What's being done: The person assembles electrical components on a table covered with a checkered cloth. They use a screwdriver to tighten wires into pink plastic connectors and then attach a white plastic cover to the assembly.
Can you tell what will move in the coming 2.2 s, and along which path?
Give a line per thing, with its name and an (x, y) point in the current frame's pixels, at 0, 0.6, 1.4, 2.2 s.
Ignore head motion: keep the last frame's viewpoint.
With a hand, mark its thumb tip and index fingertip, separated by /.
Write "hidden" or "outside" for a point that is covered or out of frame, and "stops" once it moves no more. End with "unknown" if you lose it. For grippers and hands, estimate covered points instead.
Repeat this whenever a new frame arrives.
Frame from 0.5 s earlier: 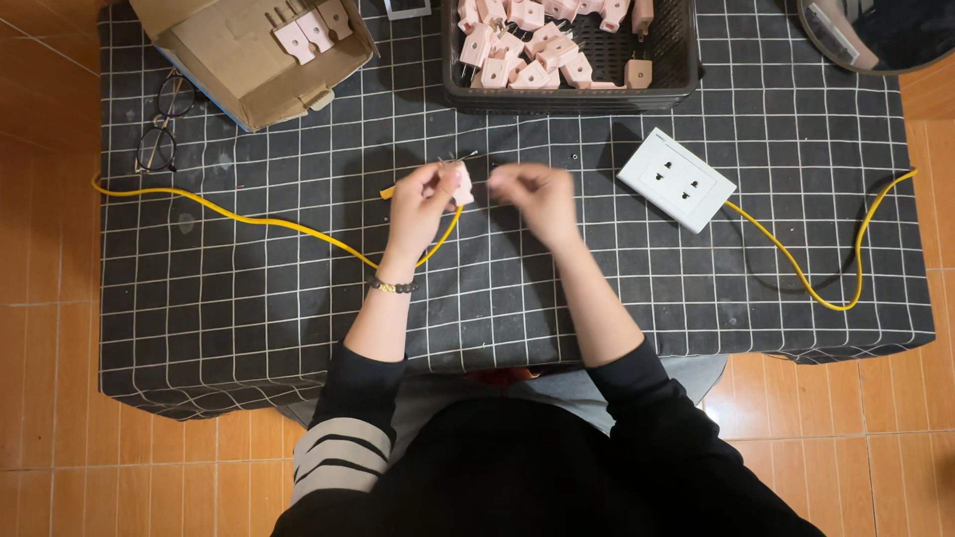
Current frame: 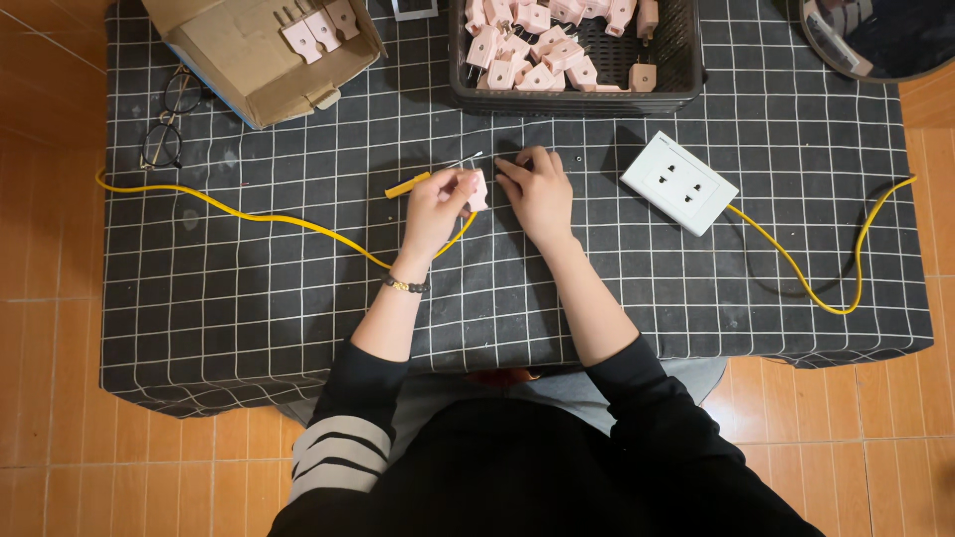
right hand: (501, 175)/(501, 162) (482, 184)/(481, 177) (470, 193)/(485, 173) (581, 158)/(582, 151)

